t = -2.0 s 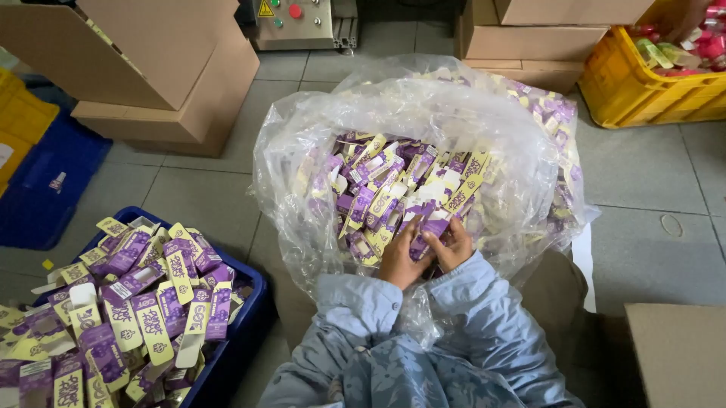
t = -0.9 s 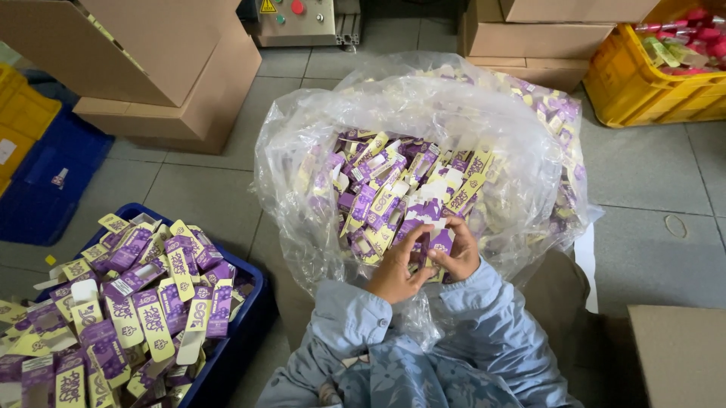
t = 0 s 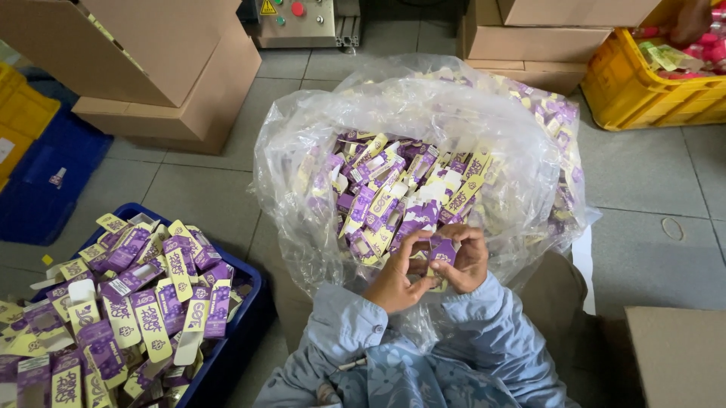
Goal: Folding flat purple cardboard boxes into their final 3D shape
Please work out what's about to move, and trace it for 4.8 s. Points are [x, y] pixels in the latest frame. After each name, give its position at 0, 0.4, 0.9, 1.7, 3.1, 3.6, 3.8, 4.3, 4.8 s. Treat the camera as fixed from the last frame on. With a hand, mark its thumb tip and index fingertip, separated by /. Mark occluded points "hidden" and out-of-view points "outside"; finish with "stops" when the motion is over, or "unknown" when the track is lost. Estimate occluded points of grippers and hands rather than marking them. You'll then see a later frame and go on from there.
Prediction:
purple and yellow carton: [439, 252] [435, 253] [435, 252] [423, 252] [404, 229] [409, 235] [408, 236] [419, 247] [407, 241]
left hand: [436, 282]/[431, 236] [433, 272]/[435, 245] [429, 272]/[436, 258] [414, 254]/[421, 233] [407, 245]/[425, 241] [411, 249]/[431, 246] [408, 246]/[428, 242] [411, 244]/[420, 230] [387, 210]/[391, 242]
right hand: [429, 260]/[456, 241] [436, 256]/[445, 232] [443, 263]/[441, 251] [427, 262]/[433, 243] [430, 265]/[431, 258] [433, 260]/[450, 236] [434, 256]/[451, 232] [422, 264]/[430, 250] [451, 234]/[448, 214]

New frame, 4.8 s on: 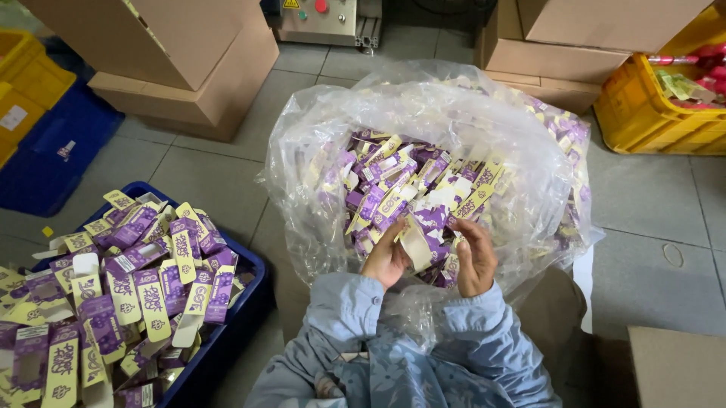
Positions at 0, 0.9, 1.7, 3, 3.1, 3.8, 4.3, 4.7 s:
left hand: [400, 211]/[402, 243] [416, 229]/[387, 202] [428, 252]/[427, 238] [429, 256]/[438, 252] [428, 257]/[436, 252] [423, 254]/[441, 260] [423, 247]/[440, 251] [424, 254]/[436, 251]
right hand: [462, 240]/[460, 220] [458, 243]/[448, 228] [434, 260]/[458, 237] [446, 257]/[446, 251] [440, 261]/[444, 250] [445, 264]/[448, 260] [440, 257]/[450, 237] [437, 255]/[442, 249]

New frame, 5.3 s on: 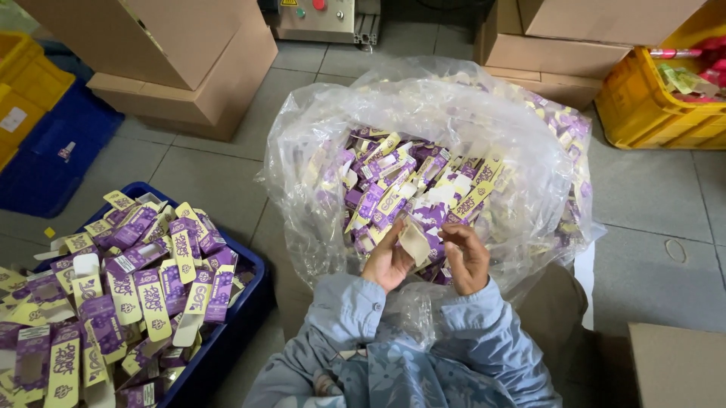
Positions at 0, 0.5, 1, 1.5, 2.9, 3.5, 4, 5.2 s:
purple and yellow carton: [417, 241] [423, 247] [449, 222] [448, 233] [434, 244] [436, 241] [455, 241] [364, 151]
purple and yellow carton: [431, 212] [431, 212] [431, 212] [431, 212] [431, 212] [431, 212] [431, 212] [425, 233]
left hand: [399, 220]/[411, 228] [406, 227]/[415, 235] [408, 230]/[418, 230] [447, 251]/[439, 235] [433, 258]/[436, 251] [436, 257]/[439, 249] [435, 259]/[430, 241] [432, 318]/[428, 316]
right hand: [448, 242]/[446, 231] [441, 242]/[426, 230] [433, 230]/[433, 219] [467, 232]/[443, 230] [460, 239]/[431, 233] [459, 234]/[432, 232] [434, 251]/[435, 269] [434, 238]/[440, 238]

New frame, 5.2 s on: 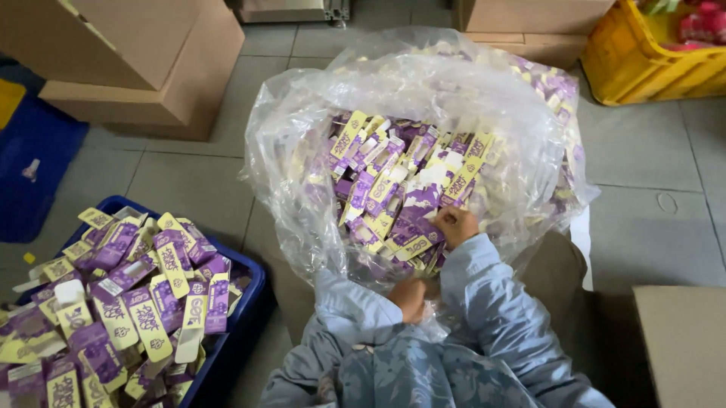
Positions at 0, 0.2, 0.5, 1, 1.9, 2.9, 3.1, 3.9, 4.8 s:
purple and yellow carton: [417, 220] [436, 204] [413, 200] [402, 208] [400, 202] [421, 231] [424, 236] [445, 253] [447, 256]
left hand: [432, 303]/[428, 300] [429, 261]/[428, 252] [428, 221]/[417, 195] [414, 215]/[412, 192] [403, 207]/[405, 219] [431, 250]/[407, 215] [437, 257]/[416, 220] [449, 279]/[422, 249] [456, 283]/[438, 261]
right hand: [427, 221]/[433, 220] [468, 199]/[486, 191] [439, 217]/[443, 204] [440, 221]/[428, 210] [414, 218]/[425, 207] [421, 237]/[430, 213] [425, 243]/[431, 216] [445, 263]/[457, 250] [448, 277]/[452, 255]

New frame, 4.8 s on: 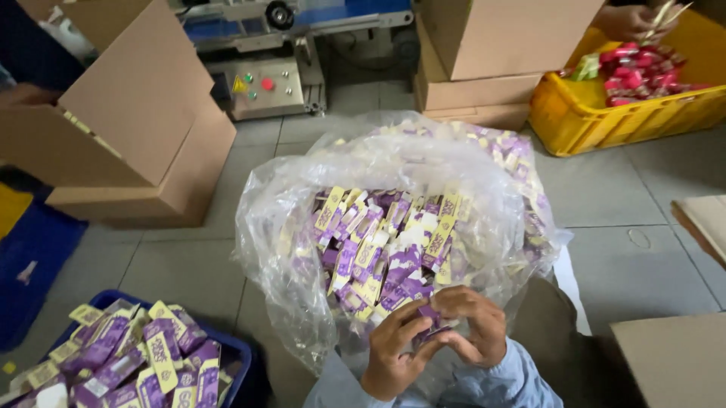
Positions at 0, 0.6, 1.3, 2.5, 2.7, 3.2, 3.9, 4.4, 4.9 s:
purple and yellow carton: [430, 321] [430, 303] [430, 311] [429, 308] [428, 306] [406, 277] [397, 268] [413, 288] [411, 290]
left hand: [447, 341]/[428, 319] [443, 321]/[433, 304] [456, 329]/[437, 313] [433, 309]/[430, 297] [436, 305]/[435, 296] [420, 299]/[440, 301] [422, 295]/[437, 295] [416, 291]/[425, 284] [413, 292]/[410, 281]
right hand: [438, 336]/[441, 313] [444, 319]/[436, 301] [455, 321]/[448, 303] [432, 329]/[434, 302] [434, 325]/[434, 306] [446, 312]/[444, 311] [435, 302]/[430, 298] [426, 306]/[426, 298] [434, 321]/[438, 307]

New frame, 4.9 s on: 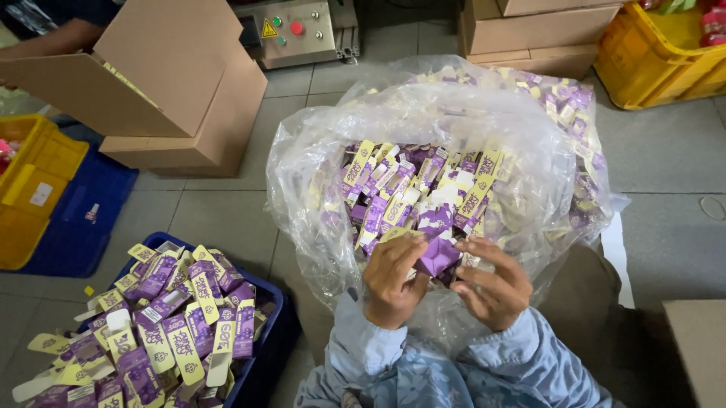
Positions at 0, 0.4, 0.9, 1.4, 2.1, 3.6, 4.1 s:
purple and yellow carton: [429, 254] [428, 255] [454, 214] [431, 257] [410, 248] [390, 184] [390, 184]
purple and yellow carton: [437, 214] [437, 214] [437, 214] [437, 214] [437, 214] [438, 226] [450, 222]
left hand: [430, 256]/[426, 245] [438, 274]/[429, 249] [437, 256]/[404, 221] [435, 259]/[428, 237] [441, 253]/[427, 244] [440, 256]/[435, 242] [447, 260]/[419, 223]
right hand: [451, 283]/[455, 270] [424, 278]/[434, 263] [477, 208]/[460, 210] [443, 238]/[427, 231] [442, 240]/[431, 234] [449, 250]/[456, 246] [470, 229]/[471, 228]

